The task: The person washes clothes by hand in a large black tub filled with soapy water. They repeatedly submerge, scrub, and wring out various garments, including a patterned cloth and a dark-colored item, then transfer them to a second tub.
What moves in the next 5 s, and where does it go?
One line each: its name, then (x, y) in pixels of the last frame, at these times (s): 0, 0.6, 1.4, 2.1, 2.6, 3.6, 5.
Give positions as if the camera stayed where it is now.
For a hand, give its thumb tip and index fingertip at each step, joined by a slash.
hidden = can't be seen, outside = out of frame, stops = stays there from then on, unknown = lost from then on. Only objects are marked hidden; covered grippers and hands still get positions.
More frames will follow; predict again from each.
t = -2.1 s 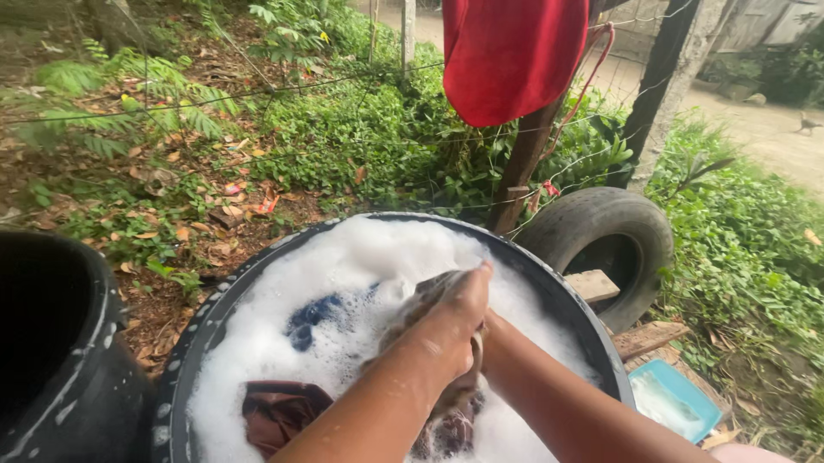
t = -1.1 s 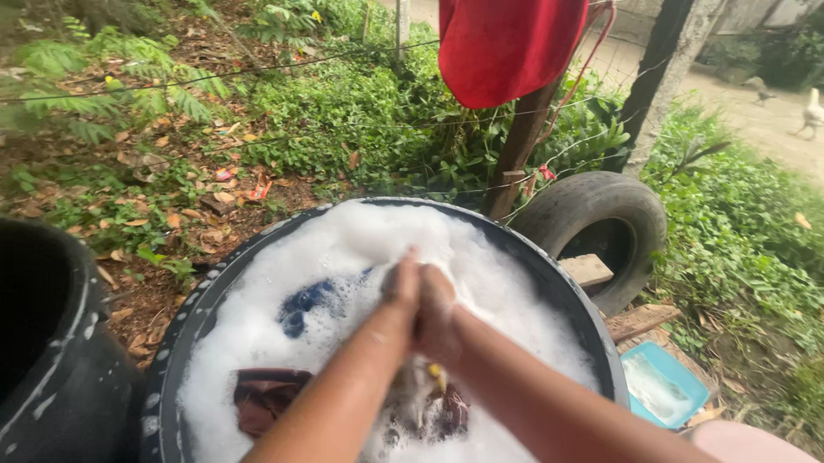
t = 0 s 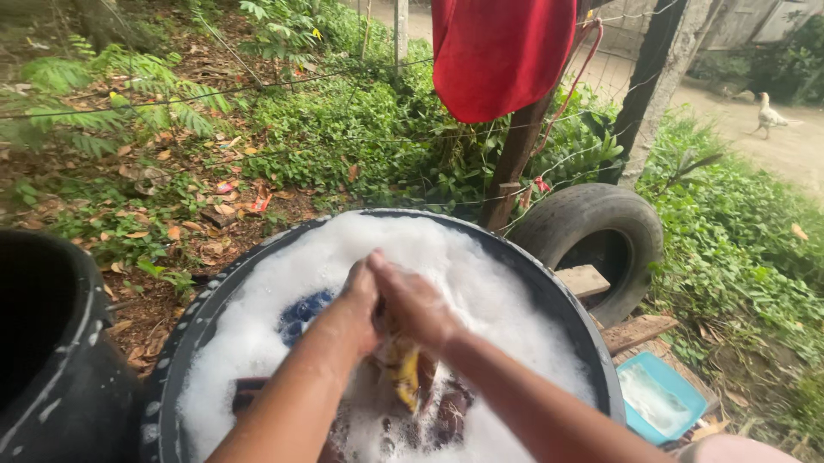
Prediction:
yellow and brown patterned garment: (409, 360) (405, 328) (398, 338) (425, 324) (418, 299) (392, 306) (392, 315)
left hand: (425, 330)/(406, 332) (406, 253)/(416, 266) (419, 258)/(430, 273) (418, 256)/(437, 265) (390, 221)/(434, 233) (385, 245)/(412, 249) (344, 238)/(368, 241)
right hand: (389, 273)/(377, 282) (394, 254)/(401, 241) (425, 316)/(416, 284) (391, 242)/(394, 232) (419, 289)/(417, 263) (388, 265)/(406, 242) (407, 306)/(420, 292)

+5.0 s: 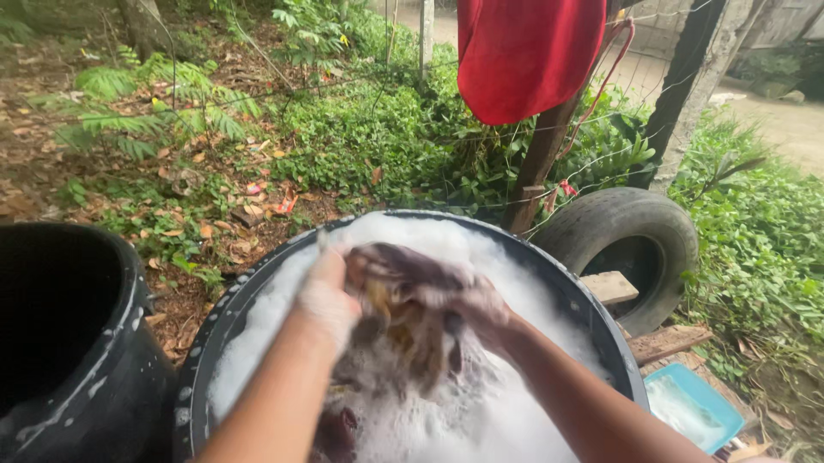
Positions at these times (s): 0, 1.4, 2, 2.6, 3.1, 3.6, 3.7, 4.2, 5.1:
yellow and brown patterned garment: (406, 315) (367, 330) (394, 301) (411, 337) (400, 342) (387, 335) (402, 329) (392, 310) (407, 293)
left hand: (359, 239)/(383, 242) (257, 262)/(316, 277) (386, 246)/(383, 242) (408, 277)/(430, 277) (317, 254)/(369, 282) (306, 270)/(339, 283) (365, 286)/(390, 309) (395, 245)/(413, 253) (336, 184)/(406, 218)
right hand: (420, 306)/(434, 294) (484, 276)/(480, 265) (376, 281)/(381, 267) (398, 298)/(411, 266) (445, 316)/(452, 316) (468, 268)/(479, 240) (407, 332)/(399, 275) (381, 276)/(395, 238) (432, 308)/(427, 285)

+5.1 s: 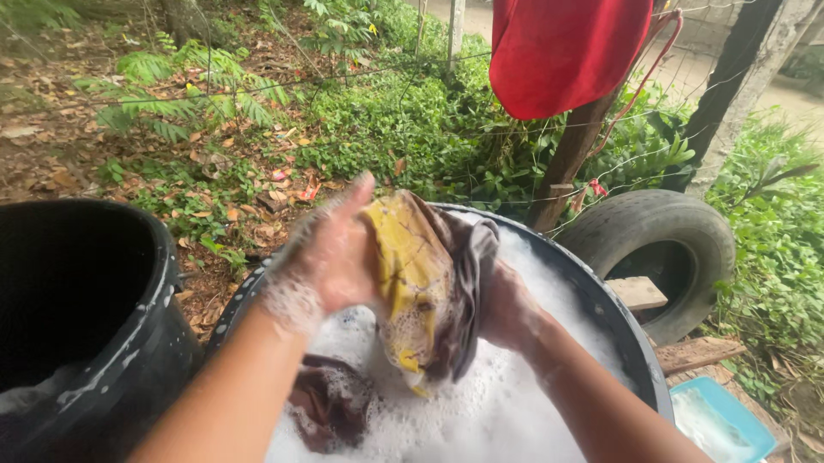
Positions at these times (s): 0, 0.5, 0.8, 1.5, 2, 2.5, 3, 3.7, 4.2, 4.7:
yellow and brown patterned garment: (427, 286) (423, 359) (412, 305) (419, 302) (421, 344) (421, 351) (414, 307) (411, 283) (399, 313) (402, 354)
left hand: (360, 169)/(431, 208) (411, 312)/(414, 319) (368, 235)/(376, 241) (426, 258)/(440, 264) (364, 268)/(407, 277) (401, 289)/(408, 290) (425, 235)/(442, 245) (318, 193)/(400, 214) (325, 251)/(361, 246) (383, 272)/(393, 276)
right hand: (452, 301)/(447, 278) (427, 334)/(417, 295) (423, 290)/(425, 270) (415, 264)/(410, 255) (464, 275)/(456, 279) (401, 349)/(374, 290) (397, 247)/(420, 222) (461, 260)/(448, 245) (477, 336)/(476, 316) (408, 346)/(413, 320)

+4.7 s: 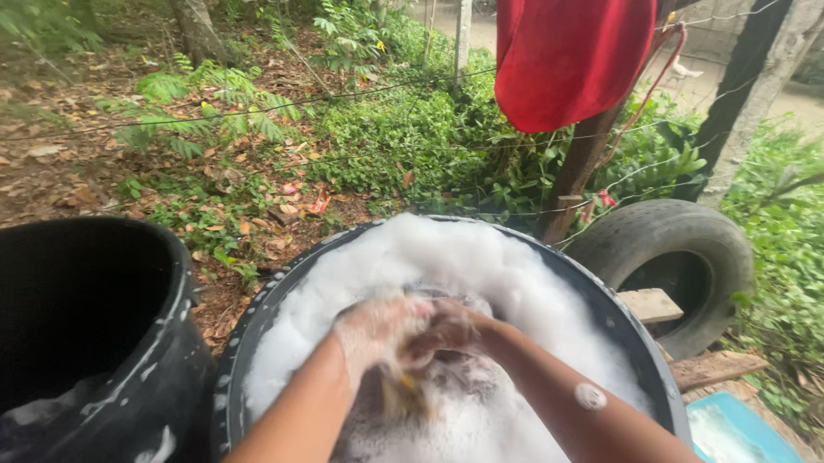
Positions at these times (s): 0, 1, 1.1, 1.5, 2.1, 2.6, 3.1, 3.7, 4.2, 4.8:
yellow and brown patterned garment: (415, 360) (441, 307) (413, 298) (430, 289) (423, 315) (445, 298) (441, 293) (426, 330) (445, 298) (431, 303)
left hand: (397, 279)/(407, 283) (441, 253)/(460, 269) (443, 250)/(464, 267) (378, 183)/(432, 224) (422, 255)/(423, 263) (406, 243)/(428, 233) (416, 210)/(448, 233) (403, 273)/(421, 281) (431, 253)/(454, 261) (446, 250)/(475, 260)
right hand: (421, 352)/(426, 327) (413, 218)/(411, 222) (391, 251)/(392, 250) (479, 254)/(471, 255) (443, 348)/(453, 310) (439, 235)/(436, 223) (463, 246)/(456, 253) (428, 352)/(429, 312) (425, 239)/(438, 219) (420, 260)/(442, 254)

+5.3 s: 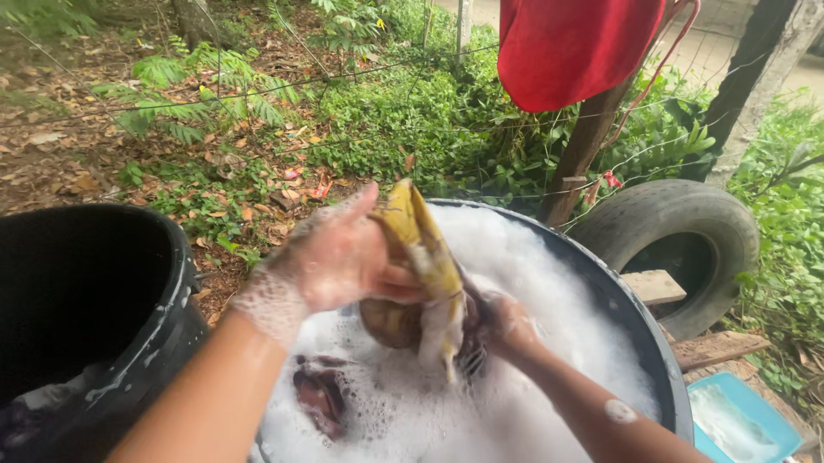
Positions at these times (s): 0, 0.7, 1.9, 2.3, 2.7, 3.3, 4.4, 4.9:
yellow and brown patterned garment: (425, 286) (399, 311) (403, 333) (405, 283) (439, 308) (425, 297) (416, 311) (393, 303)
left hand: (372, 176)/(438, 227) (353, 248)/(373, 251) (364, 268)/(389, 282) (373, 210)/(387, 214) (408, 242)/(434, 247) (391, 198)/(435, 214) (374, 254)/(388, 258) (425, 246)/(440, 252)
right hand: (470, 317)/(474, 288) (414, 316)/(412, 292) (444, 285)/(428, 292) (416, 306)/(417, 279) (411, 223)/(402, 228) (435, 300)/(452, 280) (426, 277)/(421, 258) (457, 221)/(437, 220)

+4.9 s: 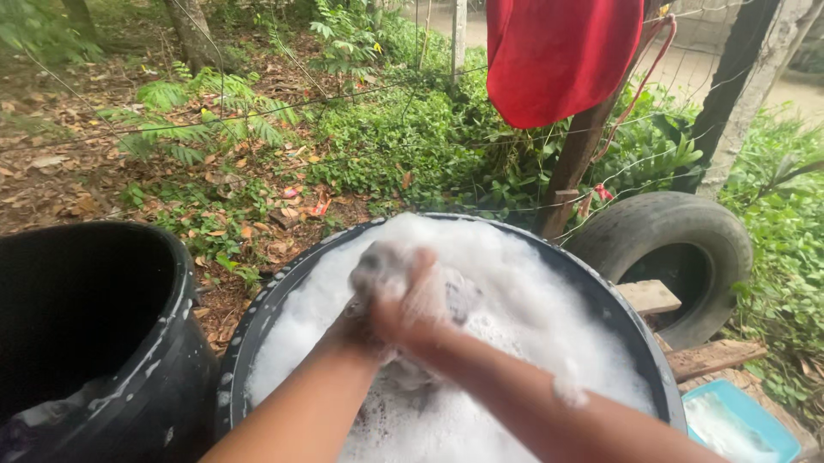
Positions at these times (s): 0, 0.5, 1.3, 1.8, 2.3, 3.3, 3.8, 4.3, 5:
yellow and brown patterned garment: (397, 309) (409, 297) (386, 294) (408, 297) (414, 315) (432, 304) (416, 291) (427, 341) (421, 302)
left hand: (427, 253)/(442, 259) (313, 178)/(398, 216) (397, 265)/(414, 270) (423, 257)/(442, 260) (301, 207)/(388, 242) (449, 255)/(455, 262) (318, 179)/(399, 216) (402, 274)/(412, 277) (424, 239)/(431, 249)
right hand: (457, 230)/(438, 228) (474, 277)/(466, 289) (365, 294)/(388, 267) (385, 269)/(396, 243) (484, 294)/(487, 292) (420, 252)/(420, 241) (464, 273)/(461, 277) (441, 344)/(433, 315) (409, 276)/(410, 239)

